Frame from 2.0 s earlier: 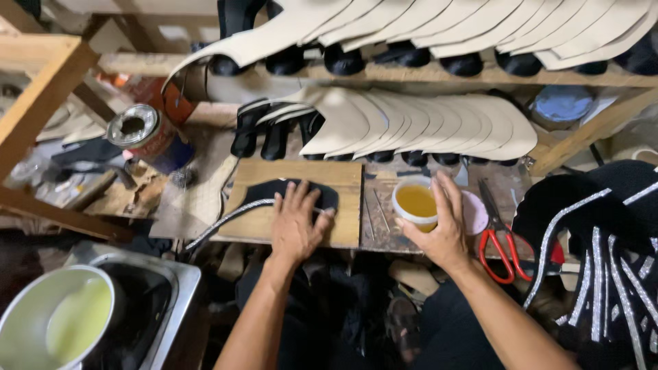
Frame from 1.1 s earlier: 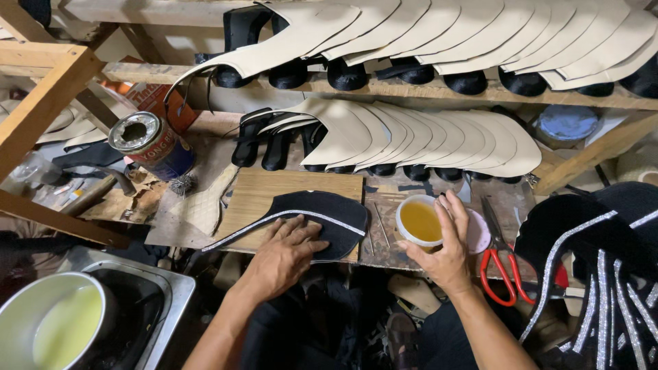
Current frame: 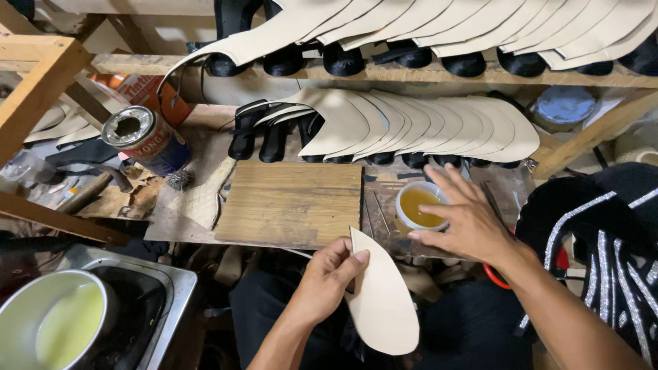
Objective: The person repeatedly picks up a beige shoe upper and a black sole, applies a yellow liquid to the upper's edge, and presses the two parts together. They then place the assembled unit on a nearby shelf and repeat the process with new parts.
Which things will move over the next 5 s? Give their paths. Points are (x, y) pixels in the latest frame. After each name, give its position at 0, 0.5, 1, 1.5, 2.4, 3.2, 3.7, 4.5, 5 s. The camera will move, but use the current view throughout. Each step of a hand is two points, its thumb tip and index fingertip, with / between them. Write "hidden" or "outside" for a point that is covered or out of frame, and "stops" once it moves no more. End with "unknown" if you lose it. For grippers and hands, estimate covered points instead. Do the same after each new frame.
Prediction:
black shoe upper with beige lining and glitter strap: (380, 293) (371, 312) (376, 321) (376, 320) (368, 293) (378, 304) (364, 294) (367, 288) (368, 286)
left hand: (362, 253)/(368, 257) (375, 262)/(381, 264) (385, 277)/(390, 278) (375, 266)/(382, 265) (371, 282)/(377, 272) (377, 295)/(389, 282) (363, 281)/(372, 269) (364, 295)/(374, 279) (363, 295)/(378, 273)
right hand: (418, 239)/(426, 211) (426, 274)/(407, 256) (414, 283)/(400, 281) (410, 290)/(397, 289) (420, 237)/(425, 205) (415, 276)/(390, 267) (420, 283)/(402, 285) (426, 237)/(435, 228) (422, 283)/(402, 282)

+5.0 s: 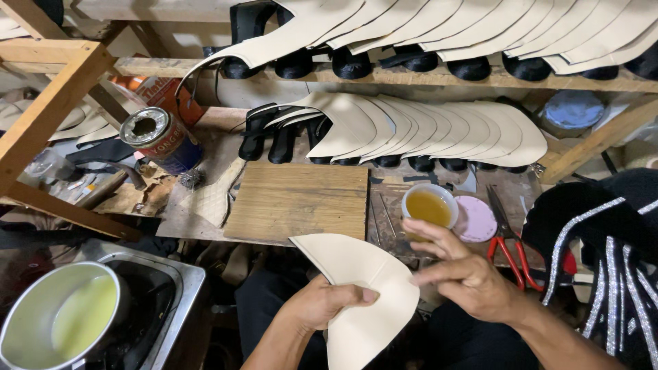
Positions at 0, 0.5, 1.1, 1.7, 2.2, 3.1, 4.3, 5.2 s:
black shoe upper with beige lining and glitter strap: (374, 288) (371, 281) (359, 261) (356, 258) (364, 267) (356, 263) (344, 242) (342, 236)
left hand: (369, 296)/(384, 275) (369, 282)/(382, 268) (371, 273)/(373, 257) (370, 269)/(377, 262) (380, 281)/(388, 265) (381, 286)/(385, 270) (371, 270)/(377, 264) (373, 267)/(384, 261)
right hand: (428, 286)/(408, 284) (429, 279)/(409, 271) (427, 236)/(429, 211) (429, 272)/(421, 254) (422, 269)/(404, 251) (425, 284)/(410, 263) (428, 242)/(438, 227) (410, 295)/(390, 287)

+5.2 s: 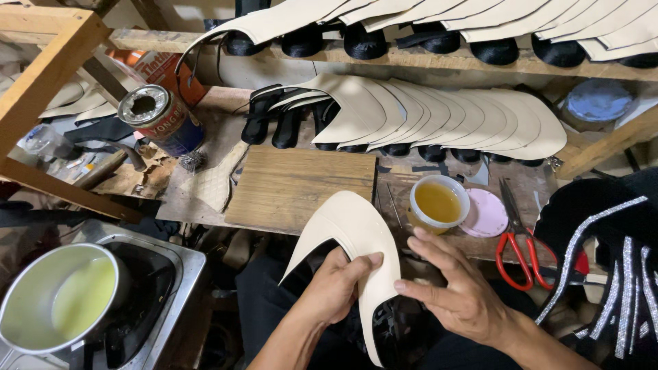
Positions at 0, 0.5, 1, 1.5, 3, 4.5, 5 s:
black shoe upper with beige lining and glitter strap: (347, 226) (317, 190) (298, 180) (288, 174) (284, 177) (358, 202) (266, 64)
left hand: (378, 259)/(389, 253) (340, 202)/(349, 203) (361, 256)/(369, 259) (364, 257)/(369, 262) (365, 253)/(373, 257) (362, 284)/(376, 252) (224, 222)/(252, 193)
right hand: (416, 290)/(396, 281) (387, 320)/(385, 266) (387, 292)/(391, 245) (400, 295)/(396, 264) (410, 286)/(396, 266) (359, 154)/(364, 129) (320, 53)/outside

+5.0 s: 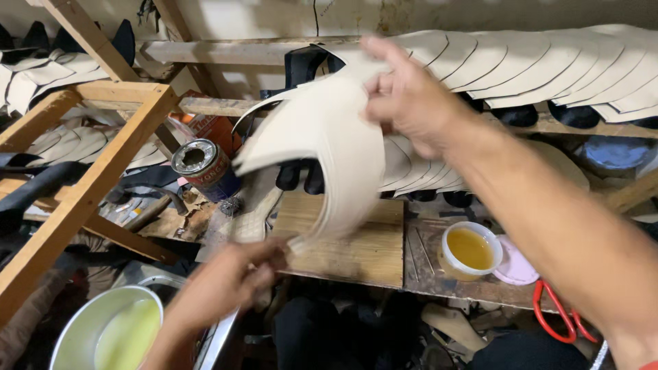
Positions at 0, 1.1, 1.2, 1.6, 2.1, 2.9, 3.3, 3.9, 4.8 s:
black shoe upper with beige lining and glitter strap: (334, 134) (322, 95) stops
black shoe upper with beige lining and glitter strap: (638, 268) (638, 268) (638, 268) (634, 280) (650, 293) (629, 234) (405, 264) (444, 352) (462, 369)
left hand: (265, 269)/(293, 240) (417, 227)/(421, 217) (413, 221)/(415, 211) (408, 221)/(409, 211) (410, 235)/(412, 225) (424, 285)/(427, 271) (371, 247)/(373, 243) (409, 305)/(408, 299) (449, 338)/(458, 339)
right hand: (364, 116)/(361, 42) (643, 260)/(652, 235) (625, 280)/(637, 256) (578, 275)/(623, 250) (517, 285)/(560, 252) (570, 283)/(611, 247) (456, 304)/(468, 269) (433, 276)/(443, 247) (470, 338)/(452, 316)

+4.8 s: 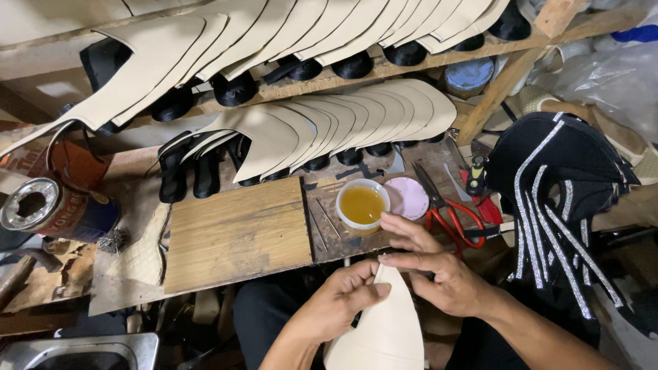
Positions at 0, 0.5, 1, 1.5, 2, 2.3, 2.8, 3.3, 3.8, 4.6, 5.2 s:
black shoe upper with beige lining and glitter strap: (382, 329) (379, 326) (373, 306) (351, 289) (353, 291) (360, 301) (366, 304) (348, 302) (330, 289) (337, 292) (337, 285)
left hand: (386, 288)/(396, 285) (375, 281)/(384, 276) (369, 306)/(376, 289) (347, 280)/(351, 260) (347, 285)/(355, 264) (353, 299)/(365, 276) (354, 300)/(365, 276) (352, 325)/(359, 295) (335, 298)/(341, 282) (345, 306)/(354, 280) (347, 295)/(354, 271)
right hand: (408, 279)/(381, 265) (408, 284)/(392, 287) (389, 266)/(375, 244) (372, 230)/(377, 216) (374, 229)/(381, 224) (399, 277)/(376, 267) (400, 283)/(388, 284) (394, 289)/(375, 251) (371, 239)/(377, 220) (405, 288)/(383, 288) (408, 284)/(388, 286)

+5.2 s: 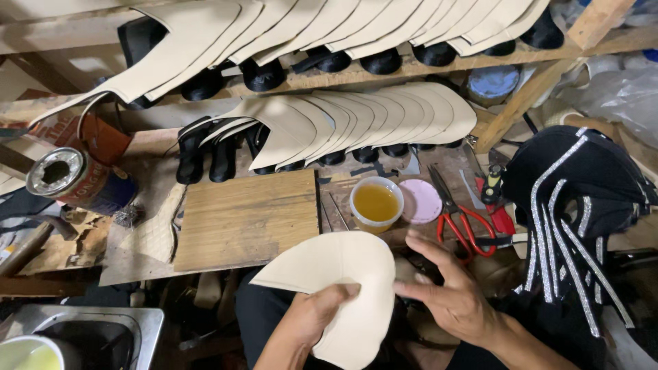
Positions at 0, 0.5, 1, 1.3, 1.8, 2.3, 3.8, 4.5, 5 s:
black shoe upper with beige lining and glitter strap: (344, 277) (326, 265) (319, 258) (332, 261) (315, 247) (310, 249) (277, 214) (246, 212) (245, 210)
left hand: (353, 289)/(362, 266) (351, 277)/(352, 257) (341, 272)/(346, 257) (354, 278)/(361, 260) (337, 264)/(344, 248) (342, 274)/(349, 269) (300, 228)/(308, 222) (341, 284)/(346, 288) (343, 280)/(346, 281)
right hand: (416, 284)/(396, 283) (384, 234)/(389, 210) (386, 253)/(379, 233) (395, 261)/(372, 246) (392, 277)/(372, 278) (361, 231)/(366, 201) (372, 323)/(358, 281) (375, 295)/(370, 267) (376, 237)/(387, 219)

